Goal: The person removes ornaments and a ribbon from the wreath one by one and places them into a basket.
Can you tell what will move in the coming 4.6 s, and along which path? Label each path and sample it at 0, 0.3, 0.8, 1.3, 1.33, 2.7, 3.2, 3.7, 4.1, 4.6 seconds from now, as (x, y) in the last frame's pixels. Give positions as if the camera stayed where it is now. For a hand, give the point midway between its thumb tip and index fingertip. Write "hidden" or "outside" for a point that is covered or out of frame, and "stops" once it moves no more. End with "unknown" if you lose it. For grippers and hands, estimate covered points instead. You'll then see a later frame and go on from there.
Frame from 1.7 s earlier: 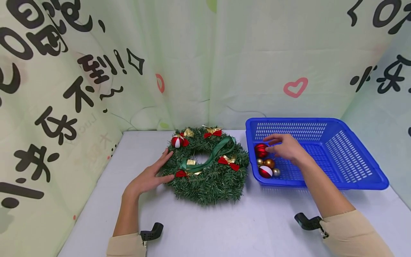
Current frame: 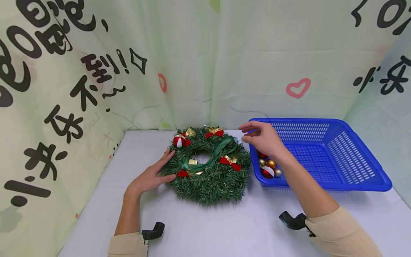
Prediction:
right hand: (245, 134) (236, 134) (223, 134) (213, 134) (213, 134) (191, 136) (188, 136) (186, 138) stops

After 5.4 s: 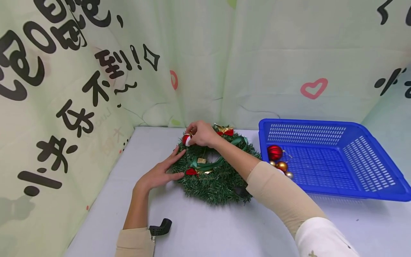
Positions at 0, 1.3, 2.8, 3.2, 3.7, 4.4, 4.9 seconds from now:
red and white ball ornament: (187, 140) (197, 140) (223, 143) (235, 145) (253, 144) (272, 143) (282, 146)
right hand: (193, 139) (203, 139) (230, 142) (242, 144) (259, 143) (279, 143) (288, 145)

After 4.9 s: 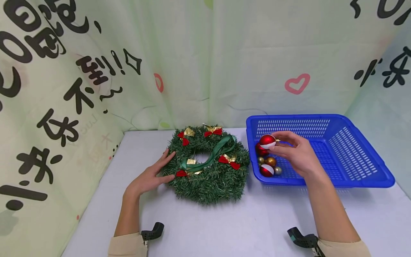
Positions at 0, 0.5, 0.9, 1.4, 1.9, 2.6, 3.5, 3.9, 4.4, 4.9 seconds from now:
red and white ball ornament: (268, 143) (269, 145) (268, 148) (267, 152) (266, 154) (264, 157) stops
right hand: (274, 141) (275, 143) (274, 147) (271, 151) (270, 153) (270, 153) (272, 150) (274, 144) (268, 138) (249, 132)

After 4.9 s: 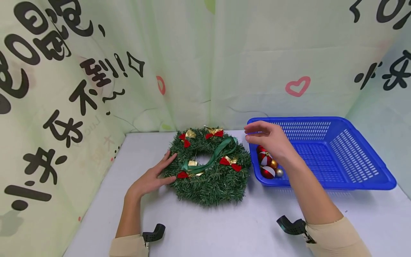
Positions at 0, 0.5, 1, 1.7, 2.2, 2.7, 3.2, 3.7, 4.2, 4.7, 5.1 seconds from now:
green ribbon: (215, 153) (215, 153) (215, 153) (215, 154) (215, 154) (215, 153) (216, 151) (215, 148) (218, 143) (221, 141) (225, 136)
right hand: (250, 133) (237, 130) (235, 134) (233, 139) (236, 140) (235, 140) (233, 133) (233, 127) (237, 119) (242, 114) (248, 109)

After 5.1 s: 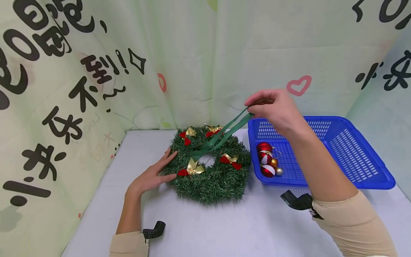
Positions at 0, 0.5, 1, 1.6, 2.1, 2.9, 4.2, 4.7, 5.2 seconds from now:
green ribbon: (226, 134) (238, 127) (246, 130) (261, 129) (275, 120) (288, 125) (281, 146) (274, 153) (270, 154)
right hand: (250, 108) (260, 101) (272, 98) (291, 95) (310, 88) (322, 93) (297, 114) (280, 126) (268, 136)

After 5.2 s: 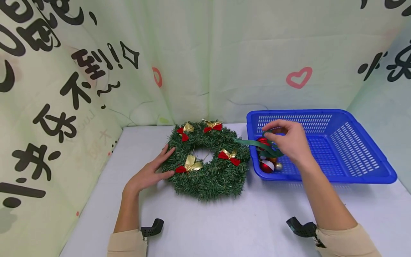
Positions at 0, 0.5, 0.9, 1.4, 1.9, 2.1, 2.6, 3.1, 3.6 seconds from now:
green ribbon: (270, 150) (268, 153) (267, 155) (266, 155) (266, 156) (268, 156) (273, 158) (274, 162) (272, 162)
right hand: (267, 132) (261, 141) (260, 144) (259, 146) (264, 147) (266, 147) (275, 148) (278, 154) (276, 160)

